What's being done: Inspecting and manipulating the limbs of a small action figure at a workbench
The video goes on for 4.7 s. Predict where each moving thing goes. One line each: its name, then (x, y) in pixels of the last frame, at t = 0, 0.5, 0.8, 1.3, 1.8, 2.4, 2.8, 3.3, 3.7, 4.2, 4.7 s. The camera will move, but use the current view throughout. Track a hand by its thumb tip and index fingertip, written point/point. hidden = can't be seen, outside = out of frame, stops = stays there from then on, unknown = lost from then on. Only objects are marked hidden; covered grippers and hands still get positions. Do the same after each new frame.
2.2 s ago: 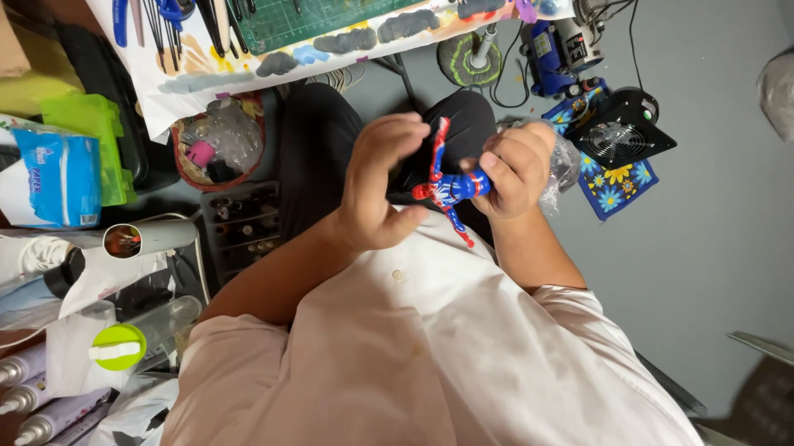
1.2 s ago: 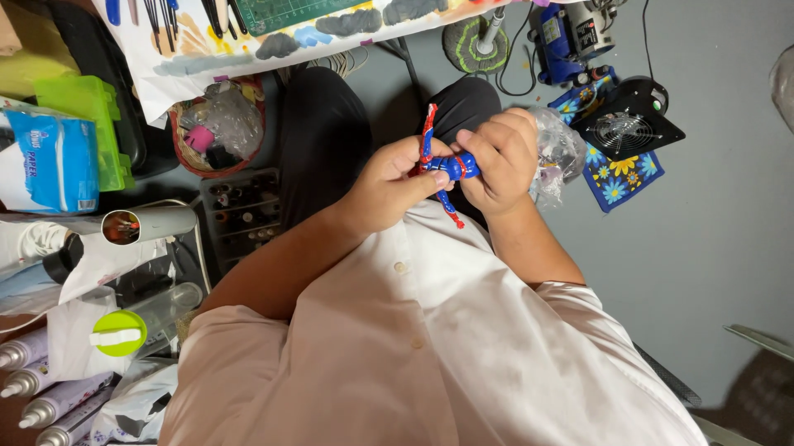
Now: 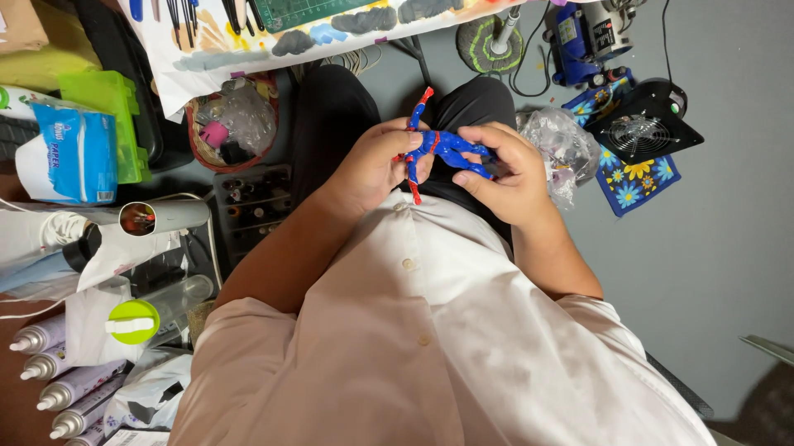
red and blue Spider-Man action figure: (438, 142) (448, 113) (431, 109) (421, 112) (425, 118) (430, 129) (435, 133) (448, 142) (446, 139) (453, 148) (454, 147)
left hand: (424, 137)/(433, 135) (417, 132)/(437, 105) (429, 119)/(449, 101) (409, 110)/(425, 116) (410, 112)/(426, 137) (418, 120)/(434, 149) (420, 127)/(436, 154) (430, 137)/(438, 164) (429, 134)/(437, 162) (435, 147)/(438, 178) (429, 155)/(448, 177)
right hand: (454, 173)/(467, 131) (451, 154)/(475, 109) (443, 153)/(451, 113) (443, 150)/(439, 125) (452, 152)/(449, 131) (471, 126)/(475, 117) (476, 118)/(482, 118) (473, 104)/(486, 96) (464, 94)/(477, 87) (470, 117)/(486, 107) (492, 117)/(502, 119)

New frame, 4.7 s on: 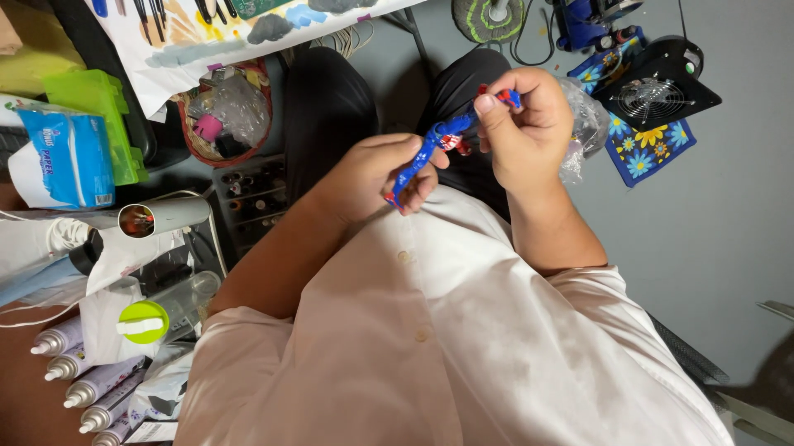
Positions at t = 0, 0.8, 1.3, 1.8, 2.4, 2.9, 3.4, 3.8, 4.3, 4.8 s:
red and blue Spider-Man action figure: (444, 130) (412, 121) (408, 135) (408, 147) (404, 163) (392, 197) (388, 197) (389, 194) (390, 183) (394, 183)
left hand: (418, 140)/(441, 162) (416, 130)/(412, 113) (413, 142)/(392, 155) (414, 156)/(398, 163) (411, 180)/(394, 169) (379, 183)/(365, 198) (379, 185)/(358, 197) (379, 195)/(366, 192) (359, 173)/(355, 194) (380, 189)/(370, 188)
right hand: (483, 96)/(494, 97) (476, 93)/(480, 100) (422, 140)/(429, 121) (425, 156)/(424, 139) (404, 169)/(411, 150) (399, 202)/(406, 184) (396, 200)/(401, 184) (396, 198)/(400, 180) (395, 190)/(405, 168) (400, 191)/(401, 178)

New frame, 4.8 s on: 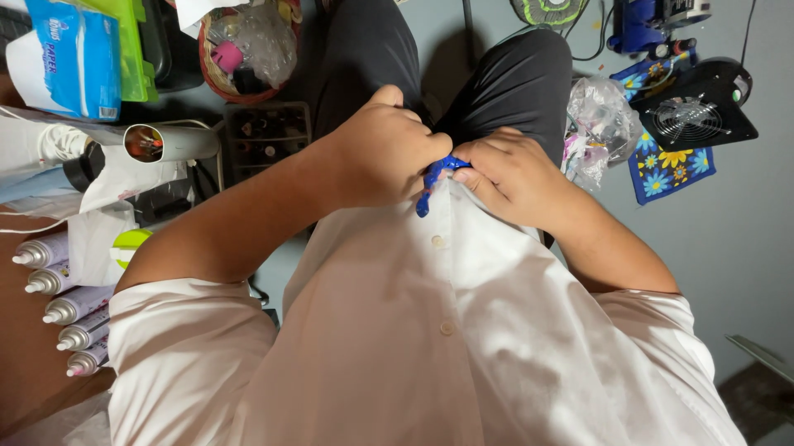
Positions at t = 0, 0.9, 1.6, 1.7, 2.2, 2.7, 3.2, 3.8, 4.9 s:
red and blue Spider-Man action figure: (447, 164) (464, 143) (466, 148) (469, 148) (473, 145) (487, 141) (488, 134) (517, 108) (483, 128)
left hand: (428, 166)/(418, 163) (460, 153)/(461, 133) (450, 148)/(461, 132) (454, 147)/(462, 128) (458, 150)/(462, 130) (467, 152)/(469, 142) (469, 165)/(479, 153) (464, 174)/(464, 137) (462, 141)/(471, 122)
right hand: (454, 174)/(455, 160) (480, 159)/(483, 141) (488, 162)/(492, 146) (490, 164)/(496, 147) (501, 169)/(504, 164) (511, 176)/(511, 174) (509, 161)/(514, 155) (504, 130)/(506, 120) (485, 144)/(482, 127)

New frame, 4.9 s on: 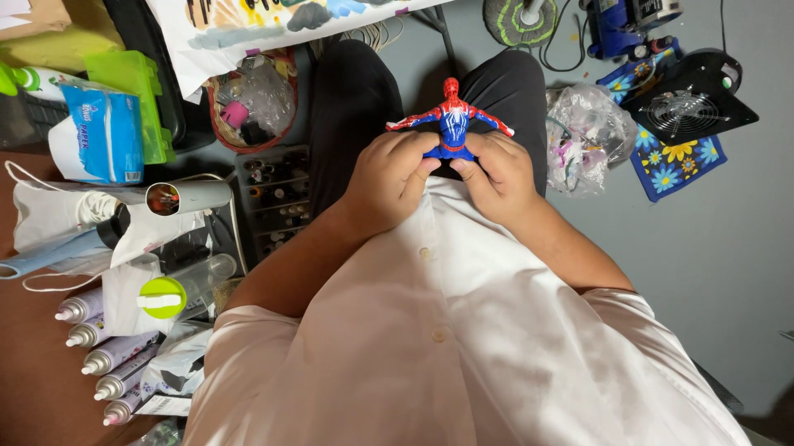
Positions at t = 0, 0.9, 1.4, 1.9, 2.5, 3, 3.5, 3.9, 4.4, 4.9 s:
red and blue Spider-Man action figure: (453, 144) (457, 144) (478, 147) (470, 142) (461, 133) (447, 125) (462, 125) (481, 100) stops
left hand: (434, 157)/(441, 139) (437, 172)/(445, 143) (449, 190)/(464, 161) (443, 147)/(428, 125) (450, 132)/(445, 108) (437, 103)/(441, 108) (456, 126)/(448, 93) (457, 138)/(463, 115) (461, 144)/(453, 114) (461, 135)/(450, 110)
right hand: (457, 158)/(453, 142) (455, 152)/(449, 141) (472, 164)/(454, 163) (473, 167)/(447, 178) (512, 144)/(471, 123) (479, 178)/(473, 137) (466, 152)/(448, 145) (493, 113)/(476, 103) (498, 99)/(463, 97) (493, 102)/(462, 100)

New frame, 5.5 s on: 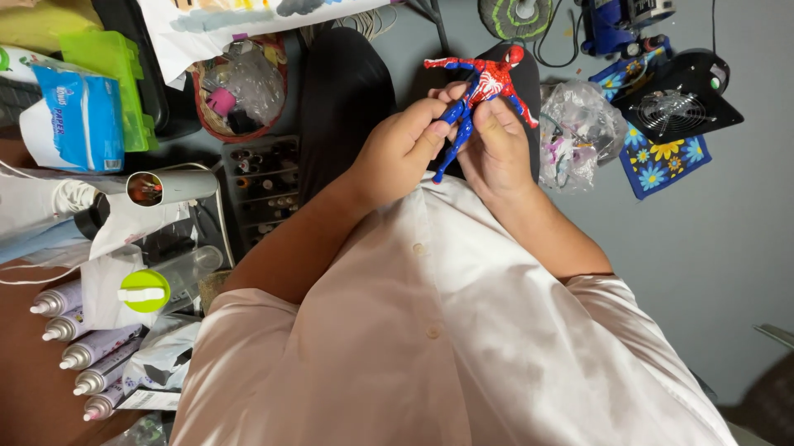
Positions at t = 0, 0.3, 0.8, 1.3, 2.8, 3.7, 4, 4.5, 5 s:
red and blue Spider-Man action figure: (473, 99) (474, 99) (486, 91) (494, 91) (504, 144) (494, 105) (475, 113) (469, 120) (467, 123)
left hand: (446, 124)/(451, 125) (464, 149)/(464, 138) (453, 136)/(447, 124) (449, 144)/(457, 154) (448, 171)/(469, 144) (463, 170)/(467, 152) (454, 142)/(460, 150) (435, 124)/(434, 96) (423, 117)/(427, 101)
right hand: (484, 99)/(458, 88) (488, 99)/(463, 90) (495, 98)/(474, 87) (505, 98)/(479, 92) (515, 147)/(492, 128) (501, 111)/(478, 96) (487, 109)/(464, 107) (481, 115)/(457, 114) (474, 118)/(448, 122)

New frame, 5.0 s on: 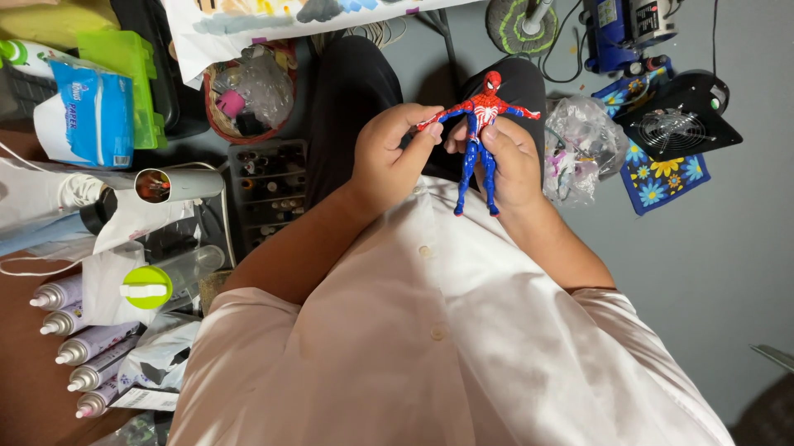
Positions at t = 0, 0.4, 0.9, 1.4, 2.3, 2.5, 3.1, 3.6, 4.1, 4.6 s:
red and blue Spider-Man action figure: (478, 130) (474, 134) (447, 58) outside outside outside outside outside outside outside
left hand: (435, 122)/(440, 108) (443, 127)/(447, 101) (456, 44)/(457, 16) outside outside outside outside outside outside outside
right hand: (483, 126)/(458, 129) (476, 132)/(459, 136) (441, 91)/(436, 86) outside outside outside outside outside outside outside

